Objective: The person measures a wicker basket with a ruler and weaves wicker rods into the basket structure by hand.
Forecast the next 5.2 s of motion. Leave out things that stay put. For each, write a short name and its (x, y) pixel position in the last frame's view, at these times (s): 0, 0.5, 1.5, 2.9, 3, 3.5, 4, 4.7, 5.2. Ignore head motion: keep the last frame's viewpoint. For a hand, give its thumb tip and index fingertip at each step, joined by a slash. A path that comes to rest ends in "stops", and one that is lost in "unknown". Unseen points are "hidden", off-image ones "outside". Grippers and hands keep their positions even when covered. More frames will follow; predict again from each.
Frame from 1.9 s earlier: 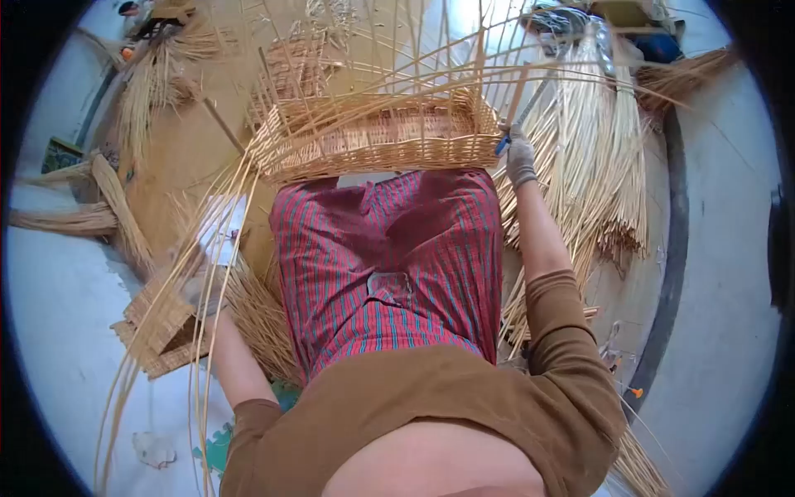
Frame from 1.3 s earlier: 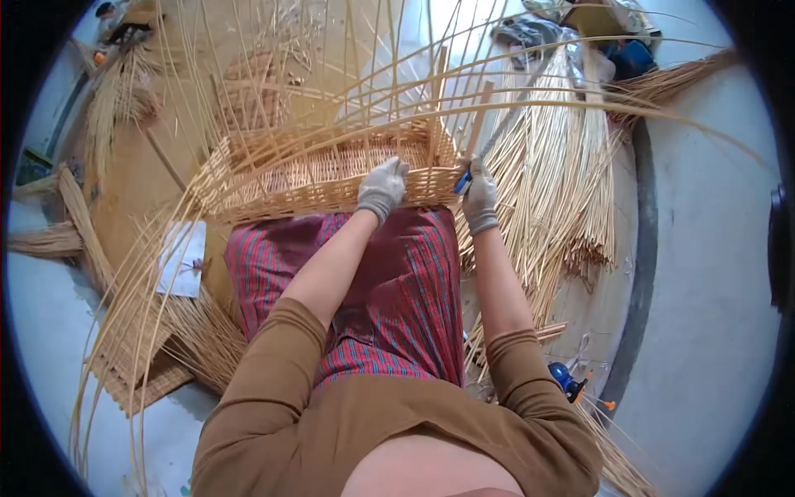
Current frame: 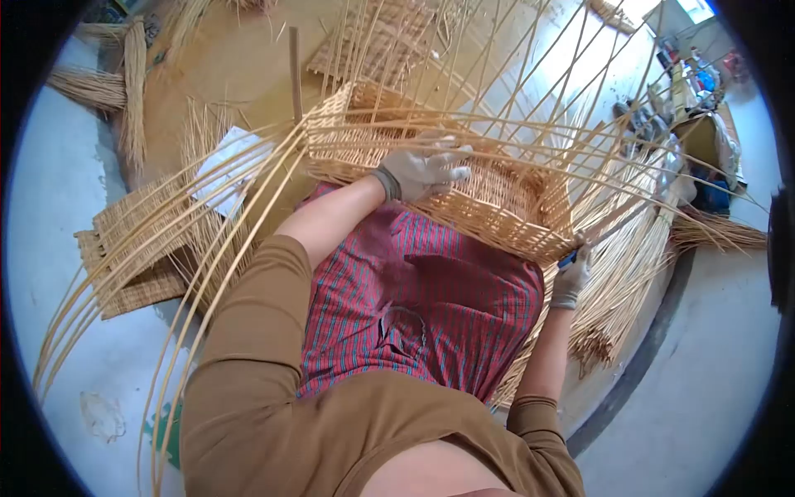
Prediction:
rectangular wicker basket: (437, 174) (446, 170) (444, 168) (444, 168) (444, 168) (444, 168) (458, 172) (478, 176) (472, 168)
tape measure: (569, 260) (542, 335) (508, 141) (649, 209) (649, 208) (571, 303) (457, 393) stops
left hand: (449, 189)/(470, 171) (410, 212)/(422, 182) (272, 22)/(270, 23) (288, 28)/(295, 19) (287, 29)/(295, 19) (347, 197)/(349, 192) (354, 148)/(354, 123) (360, 106)/(353, 93) (348, 110)/(351, 100)
right hand: (589, 245)/(579, 235) (572, 325)/(556, 315) (495, 127)/(504, 142) (649, 202)/(646, 194) (648, 202)/(646, 194) (462, 362)/(470, 353) (420, 190)/(419, 167) (359, 155)/(371, 163) (375, 73)/(384, 70)

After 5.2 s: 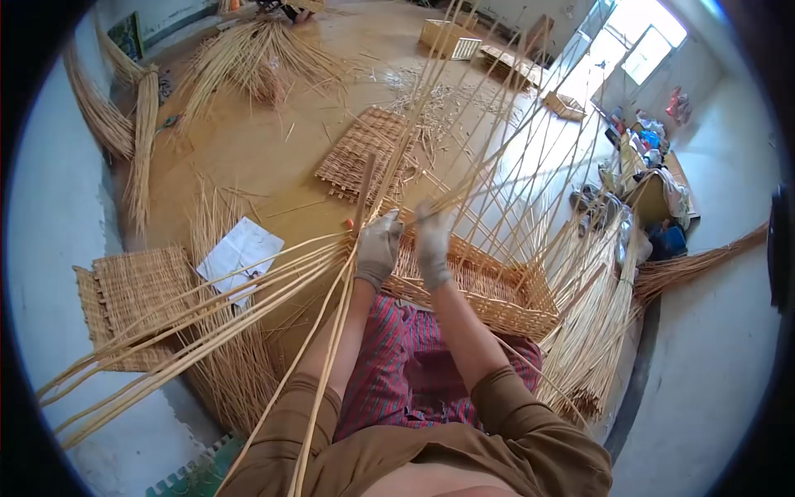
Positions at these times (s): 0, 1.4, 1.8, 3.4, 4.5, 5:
rectangular wicker basket: (462, 271) (457, 272) (454, 274) (453, 277) (447, 277) (439, 268)
left hand: (399, 225)/(398, 217) (390, 272)/(387, 258) (387, 263)/(385, 269) (399, 270)/(385, 264) (402, 254)/(384, 255) (434, 273)/(418, 281)
right hand: (424, 198)/(423, 195) (418, 329)/(420, 319) (472, 301)/(467, 300) (465, 287)/(464, 289) (484, 275)/(476, 274) (466, 221)/(474, 199)

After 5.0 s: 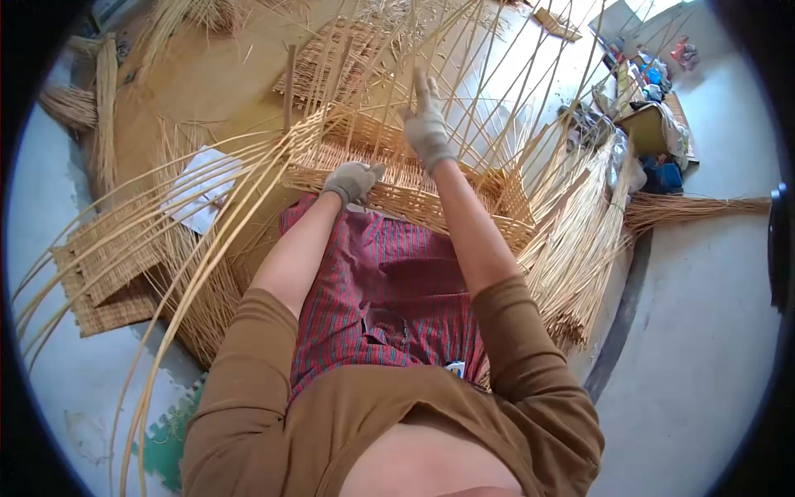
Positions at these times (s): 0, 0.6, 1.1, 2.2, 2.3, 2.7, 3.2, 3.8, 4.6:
rectangular wicker basket: (410, 174) (416, 179) (416, 175) (423, 181) (425, 183) (451, 197) (432, 189) (452, 194) (445, 203)
left hand: (386, 173)/(371, 183) (409, 157)/(381, 143) (437, 178)/(423, 190) (477, 198)/(466, 198) (477, 203)/(468, 204) (492, 210)/(491, 178) (487, 220)/(511, 188) (503, 223)/(517, 202) (508, 228)/(499, 224)
right hand: (415, 111)/(423, 85) (485, 199)/(482, 196) (480, 124)/(506, 99) (537, 165)/(562, 143) (547, 209)/(562, 196) (542, 185)/(547, 174) (569, 203)/(581, 218) (584, 246)/(595, 240) (559, 239)/(555, 231)

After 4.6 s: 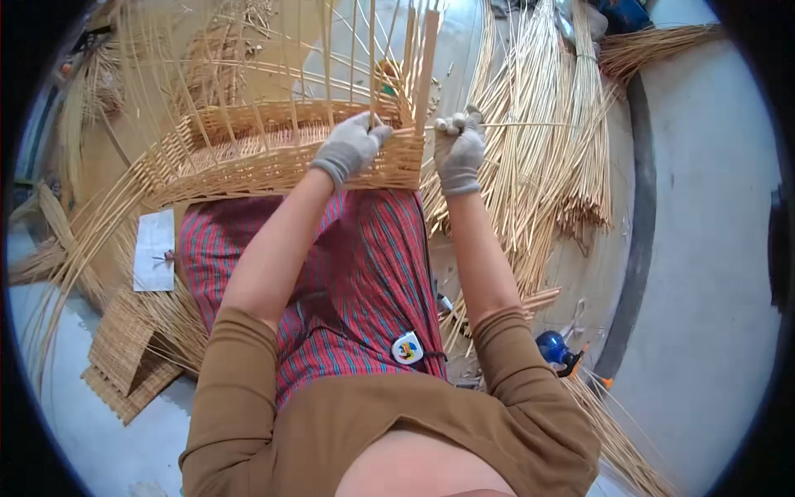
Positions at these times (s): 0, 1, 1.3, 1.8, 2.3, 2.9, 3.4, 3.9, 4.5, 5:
rectangular wicker basket: (286, 149) (308, 143) (298, 150) (284, 150) (282, 151) (267, 147) (274, 148) (279, 149) (271, 146) (261, 153)
left hand: (388, 130)/(378, 131) (426, 153)/(415, 106) (415, 154)/(413, 112) (329, 116)/(346, 110) (447, 32)/(450, 45) (355, 136)/(337, 117) (359, 126)/(345, 113) (353, 165)/(365, 122) (354, 159)/(368, 122) (147, 249)/(145, 242)
right hand: (480, 109)/(468, 102) (498, 107)/(468, 104) (491, 120)/(453, 124) (404, 119)/(412, 108) (411, 108)/(424, 104) (367, 138)/(373, 120) (373, 130)/(376, 115) (362, 160)/(371, 113) (369, 166)/(372, 117) (258, 216)/(249, 182)

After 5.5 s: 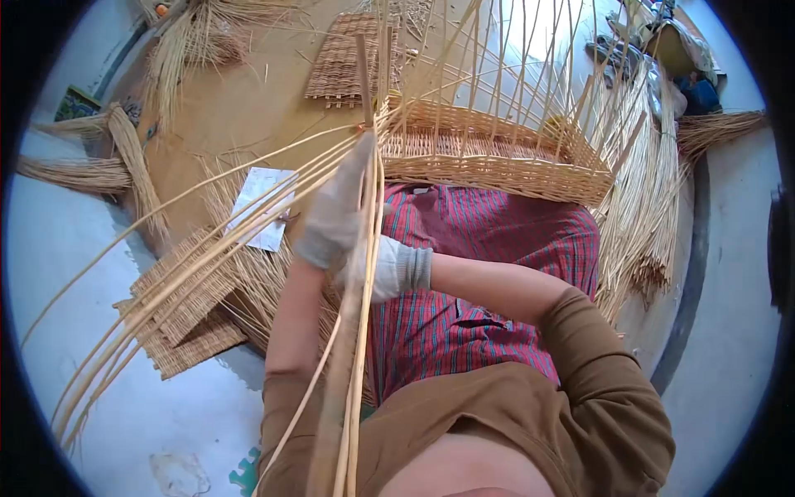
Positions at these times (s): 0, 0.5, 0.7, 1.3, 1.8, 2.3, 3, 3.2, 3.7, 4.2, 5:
left hand: (374, 182)/(370, 145) (334, 131)/(352, 125) (335, 140)/(353, 135) (384, 151)/(367, 147) (387, 141)/(370, 137) (386, 139)/(369, 137) (374, 142)/(356, 142) (371, 156)/(357, 156) (441, 145)/(439, 148) (442, 154)/(433, 148) (465, 153)/(461, 132)
right hand: (342, 302)/(334, 282) (403, 218)/(406, 221) (489, 120)/(457, 141) (462, 136)/(463, 134) (396, 48)/(409, 14) (485, 167)/(482, 162) (391, 129)/(390, 100) (428, 170)/(425, 150) (493, 111)/(498, 89) (465, 151)/(470, 149) (512, 168)/(509, 161)

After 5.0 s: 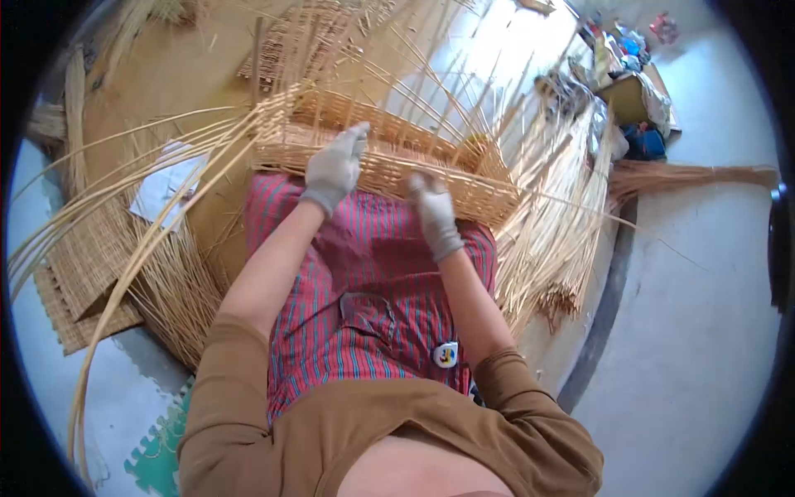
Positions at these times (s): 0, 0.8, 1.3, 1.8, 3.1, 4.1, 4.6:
rectangular wicker basket: (388, 155) (393, 154) (395, 152) (405, 153) (392, 147) stops
left hand: (362, 154)/(362, 131) (402, 143)/(383, 124) (432, 159)/(417, 157) (479, 177)/(479, 165) (261, 150)/(256, 134) (273, 161)/(267, 144) (308, 144)/(299, 114)
right hand: (409, 176)/(410, 169) (472, 168)/(468, 166) (479, 122)/(497, 105) (525, 184)/(533, 178) (309, 78)/(349, 86) (408, 142)/(392, 138) (396, 148)/(400, 143)

